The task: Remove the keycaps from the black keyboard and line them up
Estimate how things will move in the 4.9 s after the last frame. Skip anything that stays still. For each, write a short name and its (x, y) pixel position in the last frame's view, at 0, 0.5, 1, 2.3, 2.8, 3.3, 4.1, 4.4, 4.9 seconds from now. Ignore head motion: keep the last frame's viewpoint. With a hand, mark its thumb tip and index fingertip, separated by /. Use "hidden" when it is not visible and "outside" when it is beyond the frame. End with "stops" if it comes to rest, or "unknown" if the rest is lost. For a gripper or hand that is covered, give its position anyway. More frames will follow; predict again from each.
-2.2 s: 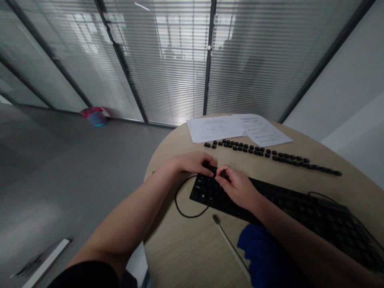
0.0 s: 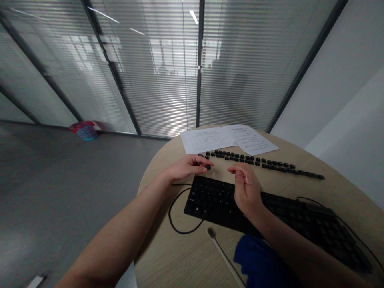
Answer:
wire keycap puller with black handle: (240, 174) hidden hidden hidden (234, 162) (228, 178) (226, 180) stops
black keycap: (208, 167) (215, 176) (216, 178) (213, 157) stops
left hand: (207, 172)/(213, 167) (214, 182)/(222, 166) (201, 171)/(199, 173) (199, 181)/(199, 181) (199, 181)/(199, 180) (205, 171)/(200, 177) (214, 177)/(210, 182) stops
right hand: (237, 172)/(227, 173) (217, 181)/(213, 175) (218, 181)/(215, 178) (213, 160)/(212, 158) (229, 148)/(224, 156) (225, 175)/(226, 176) (219, 180)/(220, 185) (222, 172)/(223, 181) (217, 182)/(220, 190)

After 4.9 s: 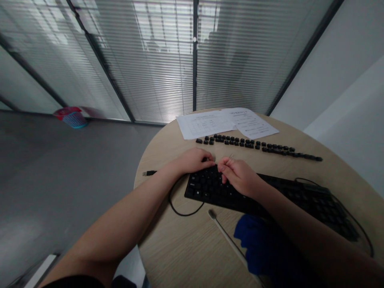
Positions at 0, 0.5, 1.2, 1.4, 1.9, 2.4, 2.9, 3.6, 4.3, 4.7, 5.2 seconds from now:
wire keycap puller with black handle: (224, 166) (223, 167) (224, 171) (225, 172) (242, 161) (236, 161) (233, 167) (228, 168) (236, 167) hidden hidden
black keycap: hidden hidden hidden hidden (222, 166) (215, 156) (211, 156) (208, 152) (211, 156) (215, 164) (224, 146)
left hand: (214, 164)/(211, 167) (214, 164)/(211, 166) (214, 164)/(211, 166) (214, 164)/(210, 166) (214, 166)/(211, 167) (212, 161)/(219, 156) (210, 161)/(212, 158) (210, 158)/(209, 155) (210, 163)/(214, 159) (215, 171)/(217, 172) (202, 148)/(206, 145)
right hand: (216, 167)/(219, 175) (214, 170)/(216, 176) (216, 174)/(217, 177) (217, 174)/(218, 178) (235, 160)/(234, 162) (232, 160)/(227, 161) (228, 168)/(221, 167) (224, 171)/(215, 170) (231, 167)/(219, 160) (219, 168)/(213, 163) (227, 150)/(226, 147)

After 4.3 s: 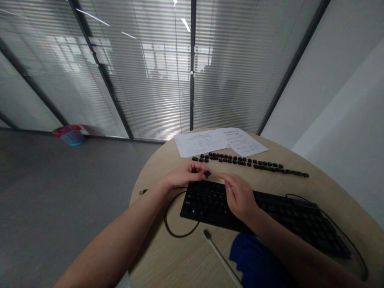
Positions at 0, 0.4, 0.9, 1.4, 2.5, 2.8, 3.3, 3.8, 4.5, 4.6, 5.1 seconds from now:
wire keycap puller with black handle: (229, 184) hidden hidden hidden hidden hidden hidden hidden (236, 163) (239, 171) (230, 181)
black keycap: (207, 174) (210, 181) (220, 164) (214, 162) (207, 160) (207, 160) (212, 161) stops
left hand: (206, 180)/(210, 176) (210, 188)/(213, 189) (198, 165)/(203, 162) (203, 164)/(206, 157) (188, 148)/(193, 147) (187, 147)/(193, 146) (185, 145)/(192, 146) (185, 144)/(192, 146) (197, 154)/(195, 164) (201, 161)/(198, 170) (202, 175)/(201, 177)
right hand: (225, 184)/(214, 177) (214, 184)/(209, 180) (222, 167)/(221, 165) (213, 164)/(214, 163) (207, 161)/(206, 161) (206, 161)/(206, 162) (213, 161)/(212, 160) (212, 163)/(212, 162) (235, 150)/(229, 161) (238, 154)/(231, 169) (225, 179)/(227, 182)

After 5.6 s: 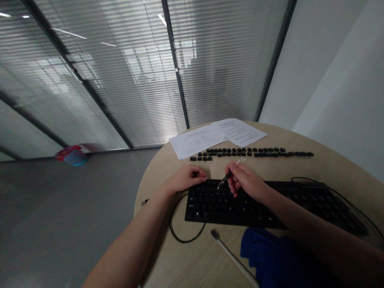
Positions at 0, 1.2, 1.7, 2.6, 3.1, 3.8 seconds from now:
wire keycap puller with black handle: (229, 174) (227, 178) (226, 181) (225, 183) (228, 184) (231, 186)
left hand: (206, 180)/(205, 181) (209, 188)/(213, 184) (209, 188)/(213, 185) (209, 188)/(213, 184) (209, 188)/(212, 183) (209, 184)/(215, 181)
right hand: (226, 164)/(227, 174) (221, 177)/(225, 186) (221, 180)/(226, 188) (219, 187)/(224, 193) (222, 183)/(225, 190) (229, 187)/(223, 190)

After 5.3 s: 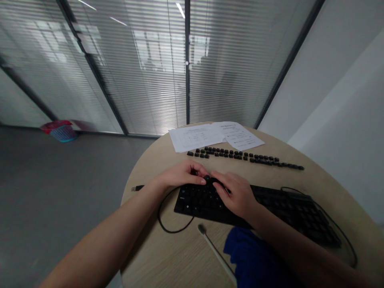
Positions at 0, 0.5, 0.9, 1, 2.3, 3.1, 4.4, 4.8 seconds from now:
wire keycap puller with black handle: (223, 186) hidden hidden hidden (247, 159) (237, 167) hidden hidden
black keycap: (207, 178) (210, 183) (222, 164) (219, 162) (212, 157) stops
left hand: (206, 184)/(208, 182) (208, 189)/(211, 187) (198, 170)/(199, 170) (197, 174)/(199, 174) (198, 173)/(200, 176) (209, 174)/(198, 177) stops
right hand: (216, 184)/(209, 176) (212, 185)/(209, 184) (223, 166)/(222, 164) (221, 164)/(220, 162) (246, 141)/(239, 151) (234, 165)/(234, 167) (219, 158)/(217, 158) (219, 157)/(217, 158)

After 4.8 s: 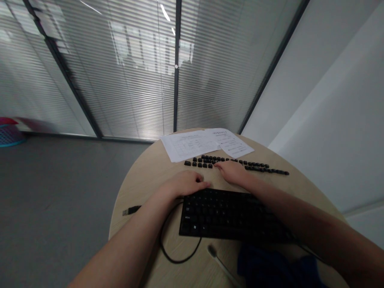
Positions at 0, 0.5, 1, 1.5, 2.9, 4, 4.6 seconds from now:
wire keycap puller with black handle: hidden (262, 171) (246, 184) (239, 188) (233, 195) stops
left hand: (212, 184)/(199, 191) (209, 185)/(199, 191) (206, 177)/(200, 185) (208, 182)/(206, 186) (215, 189)/(211, 190) (216, 193)/(212, 191) (216, 193)/(211, 192)
right hand: (218, 167)/(214, 167) (265, 153)/(250, 166) (247, 172)/(239, 184) (235, 185)/(232, 196) (225, 201)/(230, 206) (227, 200)/(228, 204) (228, 200)/(229, 203)

